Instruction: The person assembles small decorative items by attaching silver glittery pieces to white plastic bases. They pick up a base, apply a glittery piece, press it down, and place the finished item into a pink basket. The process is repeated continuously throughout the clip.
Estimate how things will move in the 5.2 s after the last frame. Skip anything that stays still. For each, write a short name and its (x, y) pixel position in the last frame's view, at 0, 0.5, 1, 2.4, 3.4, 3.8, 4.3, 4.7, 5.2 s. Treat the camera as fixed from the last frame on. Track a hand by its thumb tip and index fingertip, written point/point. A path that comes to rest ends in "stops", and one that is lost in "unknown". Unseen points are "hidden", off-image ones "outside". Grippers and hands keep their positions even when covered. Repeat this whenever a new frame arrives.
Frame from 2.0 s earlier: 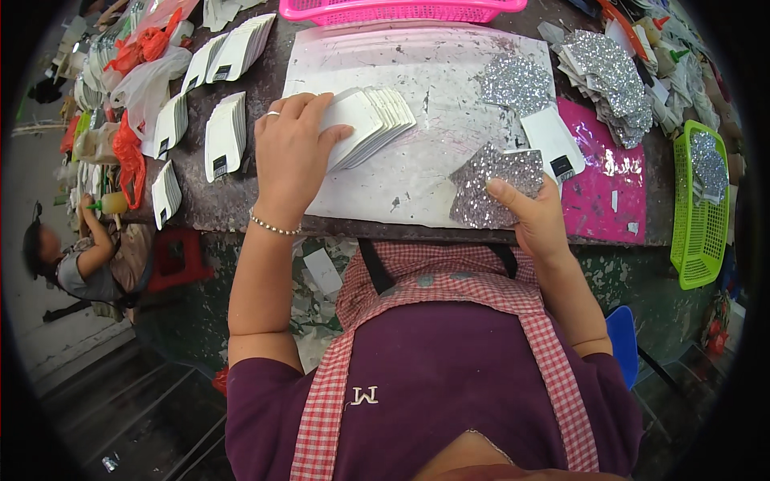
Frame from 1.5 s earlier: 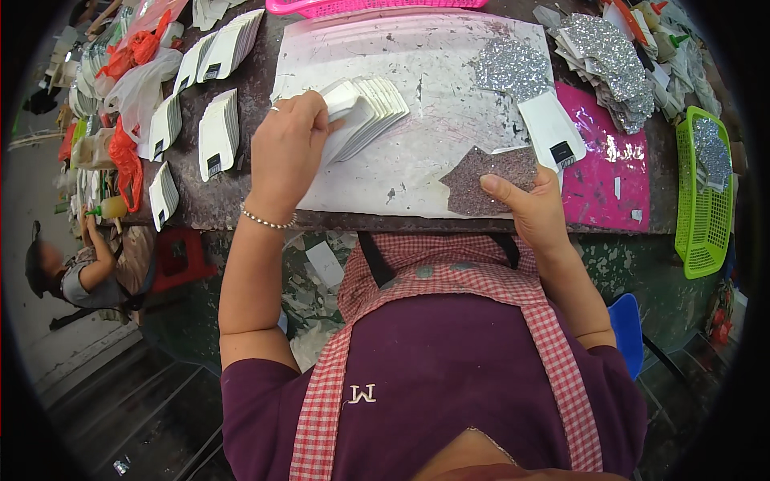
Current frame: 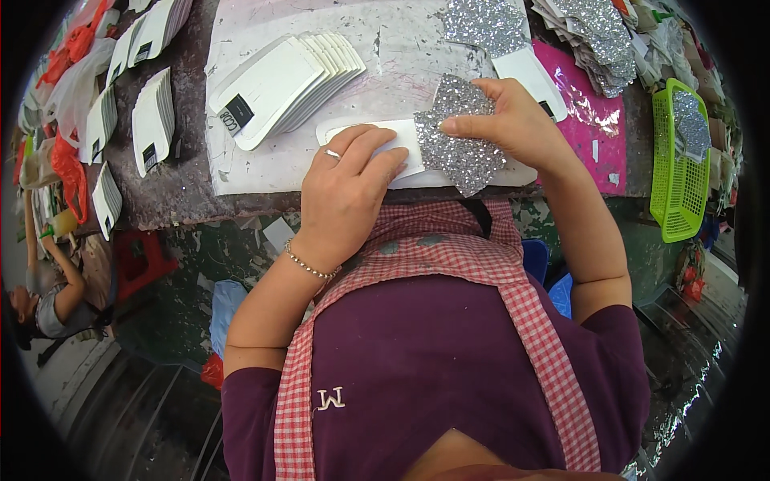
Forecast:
silver glitter cutout: (460, 135) (458, 136) (456, 139) (529, 66) (486, 24) stops
white base with black label: (373, 149) (372, 143) (372, 143) (526, 191) (531, 97) stops
silver glitter cutout: hidden hidden hidden hidden (573, 36) (573, 65) (462, 132) (425, 210) (433, 255)
left hand: (390, 167)/(398, 152) (386, 177)/(421, 140) (383, 177)/(424, 139) (520, 125)/(507, 100) (471, 132)/(476, 112) (401, 105)/(406, 85) (402, 115)/(418, 124) (431, 133)/(453, 148) (433, 198)/(462, 210)
right hand: (447, 127)/(442, 108) (449, 128)/(441, 106) (446, 127)/(450, 107) (548, 62)/(545, 18) (604, 4)/outside (606, 54)/(603, 34) (480, 120)/(504, 71) (443, 195)/(446, 167) (456, 250)/(470, 261)

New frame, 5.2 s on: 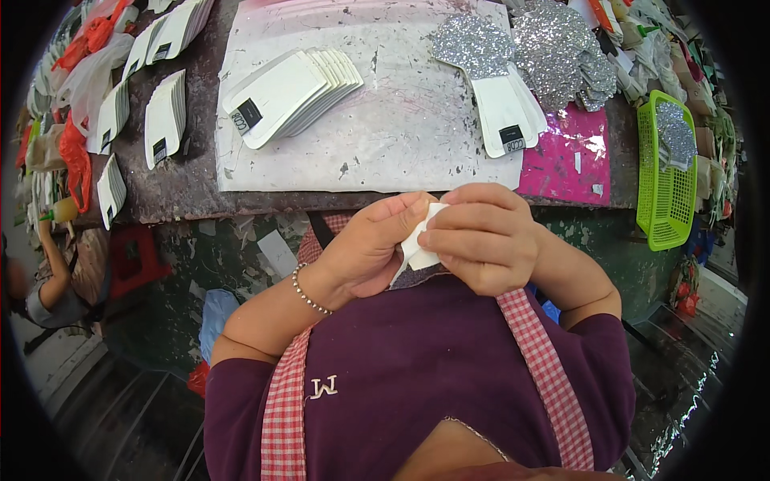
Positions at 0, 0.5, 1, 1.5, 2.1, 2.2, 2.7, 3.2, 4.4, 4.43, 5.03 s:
silver glitter cutout: (419, 250) (431, 212) (439, 164) (459, 159) (477, 151) (477, 152) (446, 155) (444, 152) (454, 189) (460, 184) (469, 44)
white base with black label: (273, 99) (273, 99) (273, 99) (283, 92) (313, 133) (359, 180) (365, 161) (362, 160) (401, 186) (401, 185) (516, 95)
left hand: (419, 198)/(446, 210) (416, 199)/(412, 158) (403, 173)/(406, 157) (282, 89)/(266, 64) (304, 150)/(293, 132) (345, 172)/(339, 145) (376, 181)/(386, 163) (374, 189)/(407, 157) (400, 183)/(417, 163) (403, 181)/(411, 163) (468, 85)/(465, 86)
right hand: (440, 245)/(453, 254) (433, 189)/(435, 151) (438, 162)/(416, 125) (454, 154)/(449, 135) (477, 141)/(473, 119) (474, 141)/(469, 119) (436, 149)/(438, 136) (434, 147)/(438, 137) (468, 200)/(476, 164) (469, 195)/(482, 153) (543, 50)/(555, 18)

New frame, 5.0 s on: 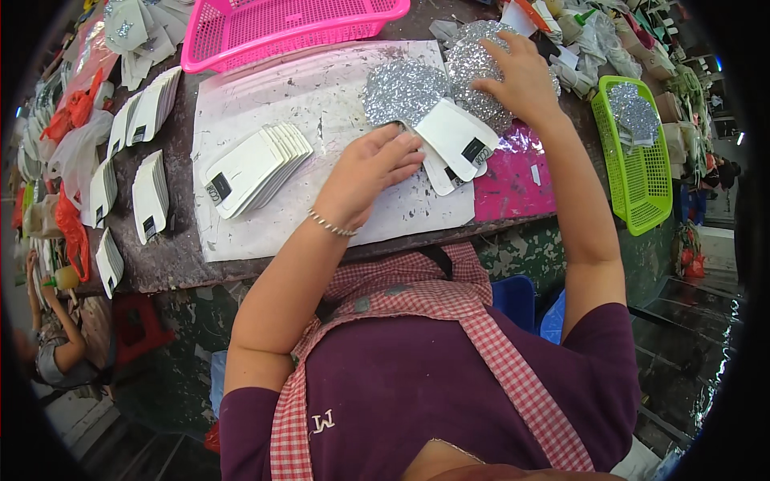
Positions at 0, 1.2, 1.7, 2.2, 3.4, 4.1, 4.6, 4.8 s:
silver glitter cutout: (485, 79) (389, 217) (370, 233) (398, 195) (409, 196) (397, 198) stops
white base with black label: (242, 172) (242, 172) (242, 172) (242, 172) (242, 172) (321, 215) stops
left hand: (407, 133)/(410, 132) (370, 195)/(380, 204) (351, 225)/(350, 200) (320, 205)/(312, 196) (337, 216)/(342, 185) (340, 235)/(351, 211) (336, 245)/(365, 210) (337, 246)/(367, 212)
right hand: (482, 75)/(487, 39) (402, 208)/(386, 185) (404, 233)/(405, 224) (395, 200)/(387, 161) (399, 195)/(403, 182) (385, 197)/(391, 185) stops

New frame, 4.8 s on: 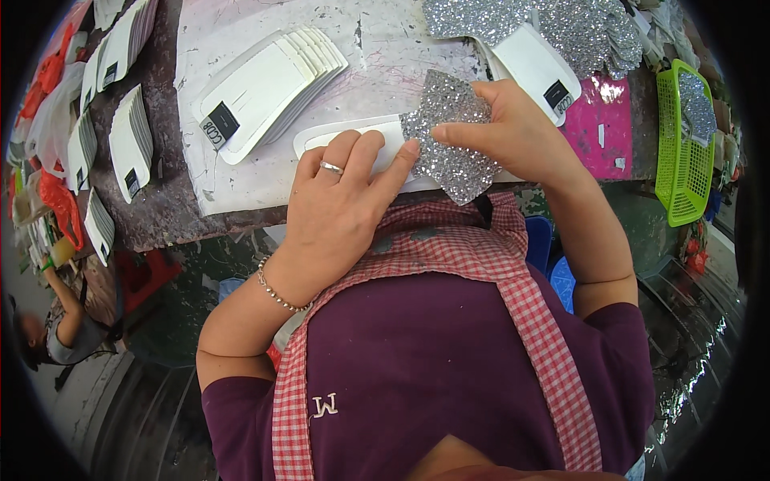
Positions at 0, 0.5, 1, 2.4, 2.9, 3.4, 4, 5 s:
silver glitter cutout: (450, 135) (451, 137) (474, 229) (494, 10) hidden outside outside outside
white base with black label: (350, 146) (350, 144) (388, 154) (548, 100) outside outside outside outside
silver glitter cutout: hidden hidden hidden hidden hidden (577, 17) (584, 61) (566, 87)
small stack of glitter cutouts: hidden hidden hidden hidden hidden hidden (560, 29) (531, 18)
left hand: (372, 188)/(415, 149) (374, 180)/(416, 149) (401, 199)/(435, 167) (505, 38)/(514, 58) unknown
right hand: (441, 132)/(446, 122) (438, 134)/(456, 120) (481, 206)/(475, 192) (530, 55)/(538, 46) (529, 82)/(525, 56) (566, 35)/(593, 7) (606, 43)/(611, 37) (587, 78)/(597, 37)

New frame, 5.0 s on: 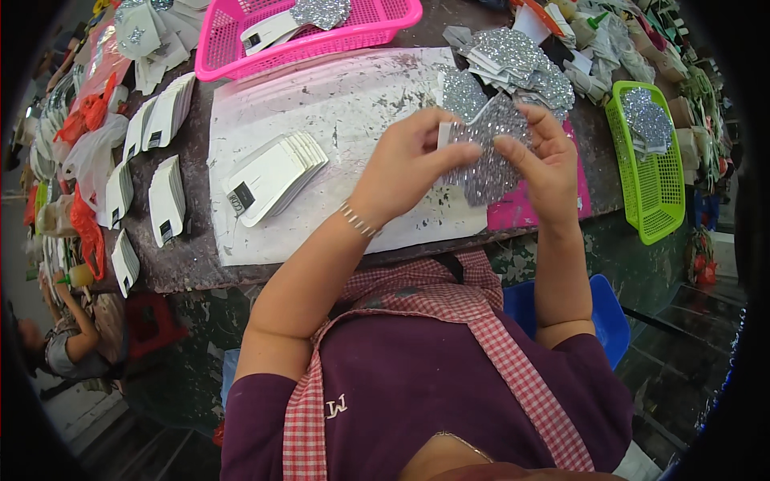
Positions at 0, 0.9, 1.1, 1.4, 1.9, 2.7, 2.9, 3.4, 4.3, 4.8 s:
silver glitter cutout: (484, 150) (388, 279) (385, 264) (393, 213) (425, 209) (449, 205) (442, 204) (424, 201) (422, 203) (426, 240)
white base with black label: (263, 182) (263, 182) (263, 182) (263, 182) (271, 174) (357, 234) (366, 226) (353, 222) (349, 216) (384, 225)
left hand: (475, 148)/(464, 141) (397, 233)/(408, 248) (385, 234)/(398, 234) (382, 239)/(374, 222) (278, 183)/(255, 152) (350, 229)/(349, 195) (361, 223)/(369, 197) (363, 239)/(374, 221) (368, 240)/(395, 213) (384, 238)/(397, 210)
right hand: (498, 138)/(508, 100) (410, 283)/(423, 279) (409, 270)/(418, 261) (415, 207)/(427, 149) (426, 205)/(423, 171) (440, 197)/(433, 180) (429, 199)/(426, 185) (413, 197)/(410, 185) (413, 198)/(423, 186) (421, 241)/(419, 224)

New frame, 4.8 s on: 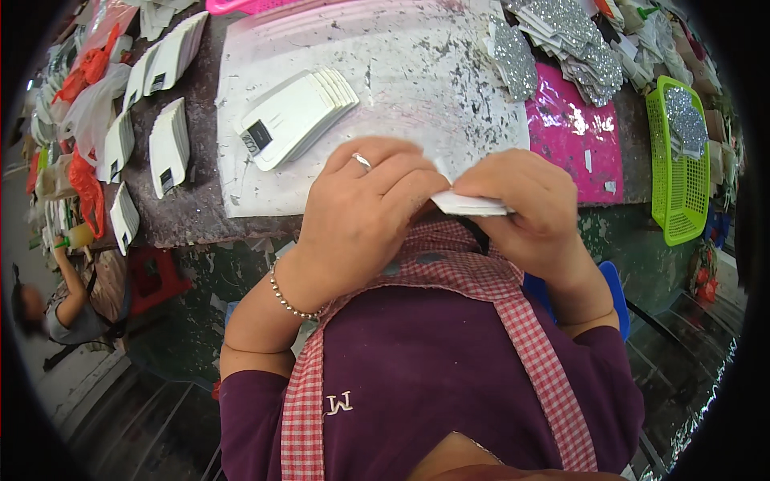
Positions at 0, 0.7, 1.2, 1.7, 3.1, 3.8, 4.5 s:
silver glitter cutout: (469, 202) (265, 52) stops
white base with black label: (423, 180) (216, 105) (215, 98) stops
silver glitter cutout: hidden (512, 60) (523, 80) (486, 153) (475, 161) (481, 155) (466, 154)
white base with black label: (284, 120) (284, 120) (284, 120) (284, 120) (297, 109) (293, 121) (384, 169)
left hand: (419, 195)/(440, 164) (234, 60)/(220, 50) (454, 112)/(453, 86) (473, 134)/(474, 148) (312, 111)/(298, 90) (290, 146)/(281, 124) (405, 193)/(409, 171)
right hand: (463, 203)/(464, 183) (512, 68)/(530, 43) (492, 106)/(557, 41) (490, 166)/(482, 123) (478, 160)/(467, 130) (486, 151)/(480, 126) (455, 152)/(455, 142)

